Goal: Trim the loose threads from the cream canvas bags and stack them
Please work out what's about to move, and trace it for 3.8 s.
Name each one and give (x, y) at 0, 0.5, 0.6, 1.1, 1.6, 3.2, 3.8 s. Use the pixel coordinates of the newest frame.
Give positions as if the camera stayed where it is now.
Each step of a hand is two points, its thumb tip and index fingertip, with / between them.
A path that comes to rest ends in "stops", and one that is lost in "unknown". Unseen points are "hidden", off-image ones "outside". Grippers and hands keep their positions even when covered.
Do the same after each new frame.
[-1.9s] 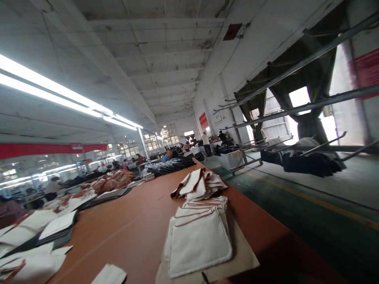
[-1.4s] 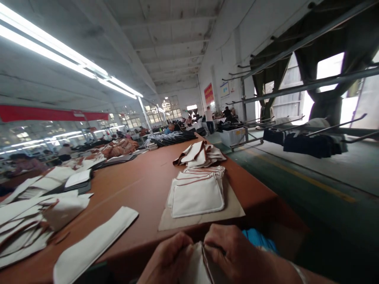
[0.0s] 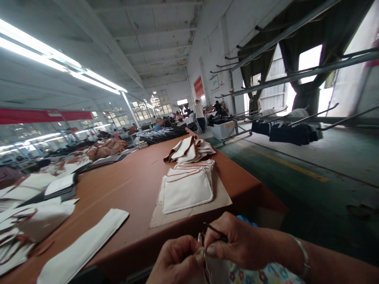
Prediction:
thread snips: (216, 231) (213, 215) (212, 214) (210, 216) (204, 229) (212, 215) (217, 215)
cream canvas bag with brown trim: (212, 270) (218, 261) (218, 261) (216, 263) (221, 268) (221, 262) (219, 260)
right hand: (211, 256)/(212, 260) (208, 239)/(210, 244) (205, 235)/(211, 241) (209, 249)/(208, 245) (215, 248)/(214, 248) (218, 240)/(215, 243) (217, 239)/(216, 240)

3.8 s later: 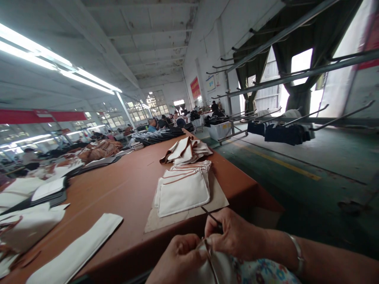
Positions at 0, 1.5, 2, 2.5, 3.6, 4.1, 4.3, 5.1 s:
thread snips: (213, 219) (227, 230) (224, 219) (215, 221) (200, 254) (213, 233) (201, 258) (212, 231)
cream canvas bag with brown trim: (216, 267) (232, 277) (228, 267) (212, 283) outside (201, 279) outside (216, 276)
right hand: (213, 245)/(212, 246) (222, 262)/(227, 266) (218, 240)/(222, 246) (216, 258)/(218, 246) outside/(192, 274) (208, 260)/(205, 248) (204, 283)/(197, 263) (209, 266)/(211, 254)

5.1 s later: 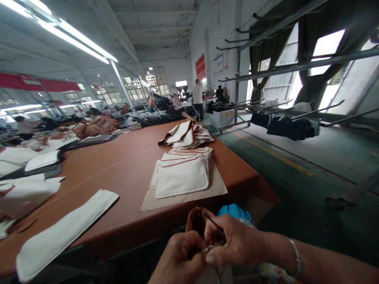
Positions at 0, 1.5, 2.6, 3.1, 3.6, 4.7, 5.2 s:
thread snips: (215, 224) (229, 237) (218, 230) (205, 167) (199, 142) (195, 154) (188, 163)
cream canvas bag with brown trim: (216, 271) (219, 271) (210, 252) (190, 171) (182, 137) stops
cream canvas bag with brown trim: (181, 177) (181, 177) (181, 177) (181, 177) (181, 177) (179, 180) (181, 201)
right hand: (210, 264)/(212, 248) (230, 275)/(231, 272) (213, 255)/(210, 247) unknown

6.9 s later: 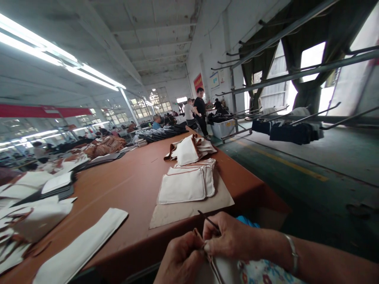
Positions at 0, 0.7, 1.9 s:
thread snips: (210, 222) (232, 264) (234, 223)
cream canvas bag with brown trim: (218, 270) (218, 276) (234, 275)
left hand: (203, 254)/(204, 260) (211, 242)/(205, 263) (234, 281)/(218, 263)
right hand: (210, 254)/(209, 247) (228, 262)/(225, 267) (227, 254)/(232, 262)

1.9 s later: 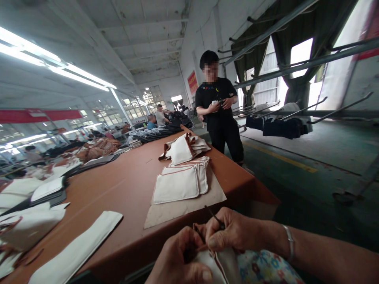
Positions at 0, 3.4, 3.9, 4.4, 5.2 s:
thread snips: (217, 219) hidden hidden (219, 202) (207, 224)
cream canvas bag with brown trim: (220, 267) hidden hidden (203, 246) (202, 266)
right hand: (208, 248)/(214, 254) outside/(355, 16) unknown

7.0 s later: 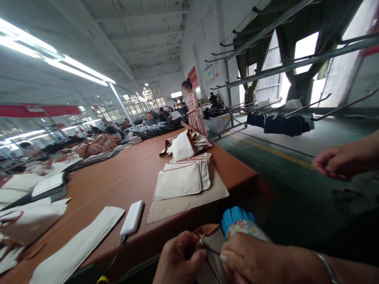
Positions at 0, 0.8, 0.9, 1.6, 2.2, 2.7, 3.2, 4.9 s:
thread snips: (220, 226) (226, 236) (246, 212) (206, 217) (208, 209) (210, 212) (213, 216) (224, 253)
cream canvas bag with brown trim: (212, 256) (220, 266) (216, 262) (211, 255) (215, 255) (213, 256) (222, 253) (220, 252)
left hand: (203, 252)/(202, 254) (209, 261)/(203, 269) (207, 260)/(201, 267) (199, 237)/(197, 250) (207, 231)/(205, 248) (209, 232)/(201, 249) (210, 237)/(203, 253) unknown
right hand: (223, 267)/outside (218, 221)/(223, 244) (228, 192)/(230, 210) (206, 231)/(206, 232) (208, 236)/(205, 232) (218, 241)/(216, 246) (212, 238)/(217, 239) (223, 244)/(227, 246)

